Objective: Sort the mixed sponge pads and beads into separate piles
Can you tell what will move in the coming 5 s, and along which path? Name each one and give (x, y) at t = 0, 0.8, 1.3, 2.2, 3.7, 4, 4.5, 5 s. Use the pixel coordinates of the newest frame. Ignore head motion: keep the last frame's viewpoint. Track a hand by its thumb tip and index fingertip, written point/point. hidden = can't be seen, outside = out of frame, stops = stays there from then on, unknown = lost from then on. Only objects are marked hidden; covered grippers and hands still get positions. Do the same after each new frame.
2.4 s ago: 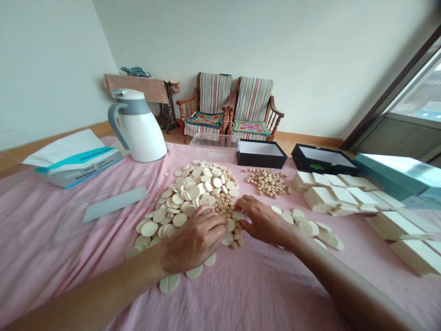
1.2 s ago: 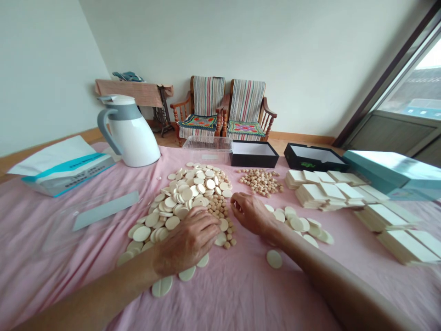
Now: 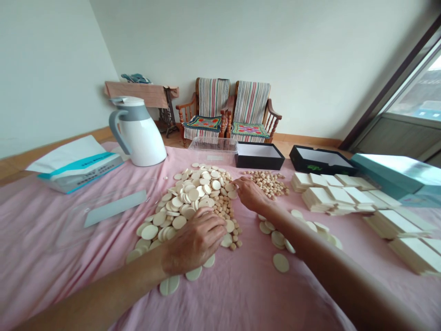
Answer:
small wooden bead: hidden hidden hidden hidden (236, 172) (240, 172) (251, 168) hidden
left hand: (222, 236)/(230, 236) (208, 207)/(214, 204) (217, 192)/(222, 192) (233, 172)/(233, 167) (239, 178)/(239, 174) (244, 176)/(243, 171) (253, 174)/(251, 169) (242, 182)/(245, 184)
right hand: (239, 188)/(232, 187) (250, 223)/(242, 220) (247, 234)/(239, 237) stops

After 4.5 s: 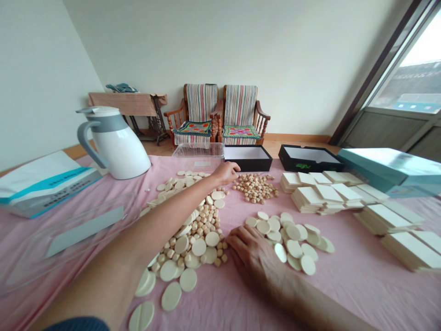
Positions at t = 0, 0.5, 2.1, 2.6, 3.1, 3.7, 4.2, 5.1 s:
left hand: (241, 179)/(239, 174) (230, 188)/(233, 189) unknown

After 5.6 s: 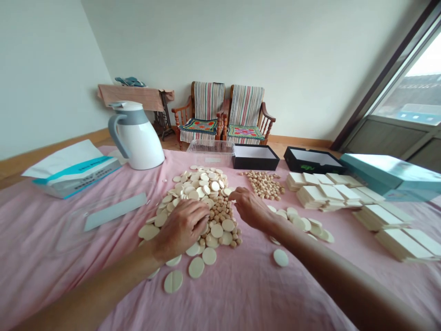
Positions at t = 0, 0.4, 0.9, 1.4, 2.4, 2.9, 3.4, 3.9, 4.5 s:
small wooden bead: hidden (227, 200) (261, 182) hidden hidden hidden hidden hidden hidden
small wooden bead: hidden hidden hidden hidden (227, 205) (262, 180) hidden hidden hidden
small wooden bead: hidden hidden hidden hidden hidden hidden hidden (226, 198) (257, 181)
right hand: (240, 204)/(230, 205) (234, 202)/(229, 204) (263, 184)/(258, 184) (233, 209)/(229, 207) (233, 209)/(226, 208) (266, 186)/(259, 184) (247, 210)/(239, 212) (234, 201)/(226, 204) (260, 187)/(255, 186)

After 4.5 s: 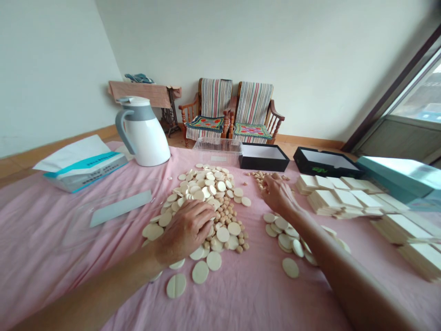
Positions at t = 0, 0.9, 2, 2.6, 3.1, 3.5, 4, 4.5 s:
right hand: (269, 190)/(263, 187) (253, 210)/(245, 207) (260, 210)/(254, 211) (276, 196)/(271, 196) (256, 241)/(249, 237) (259, 222)/(255, 223) (258, 215)/(256, 215) (247, 231)/(241, 227)

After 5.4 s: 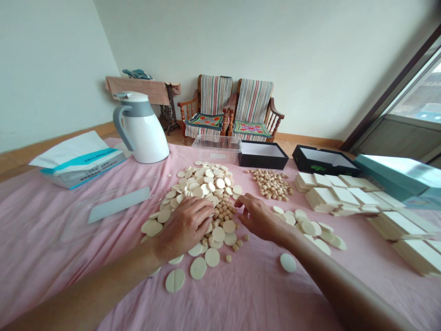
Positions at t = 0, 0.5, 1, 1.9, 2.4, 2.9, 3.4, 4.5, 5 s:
small wooden bead: hidden hidden hidden hidden (245, 209) (270, 185) hidden hidden hidden
small wooden bead: hidden hidden hidden hidden hidden hidden hidden (229, 208) (272, 179)
left hand: (210, 216)/(218, 214) (210, 217)/(218, 216) (209, 213)/(215, 212) (199, 201)/(206, 195) (199, 201)/(206, 195) stops
right hand: (243, 215)/(236, 211) (272, 190)/(267, 188) (254, 240)/(245, 236) (267, 199)/(263, 201) (250, 213)/(247, 213) (272, 186)/(270, 187) (237, 212)/(230, 212) (235, 210)/(228, 212) (276, 182)/(271, 181)

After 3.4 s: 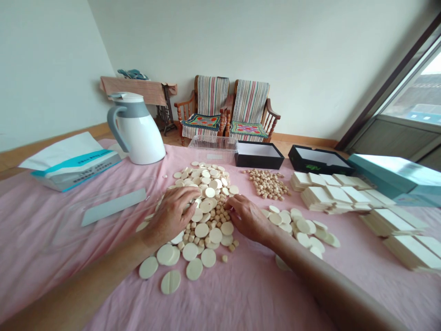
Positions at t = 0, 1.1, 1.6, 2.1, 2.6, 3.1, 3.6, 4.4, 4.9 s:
small wooden bead: hidden (226, 208) (268, 179) hidden hidden hidden hidden hidden hidden
small wooden bead: hidden hidden hidden (227, 201) (266, 181) hidden hidden hidden hidden
small wooden bead: hidden hidden hidden hidden hidden hidden hidden (223, 214) (236, 201)
right hand: (234, 212)/(226, 212) (232, 210)/(225, 212) (272, 182)/(267, 181) (229, 202)/(228, 204) (267, 182)/(265, 181) (234, 219)/(231, 218) (234, 219)/(231, 219) (228, 216)/(224, 215) (244, 204)/(238, 202)

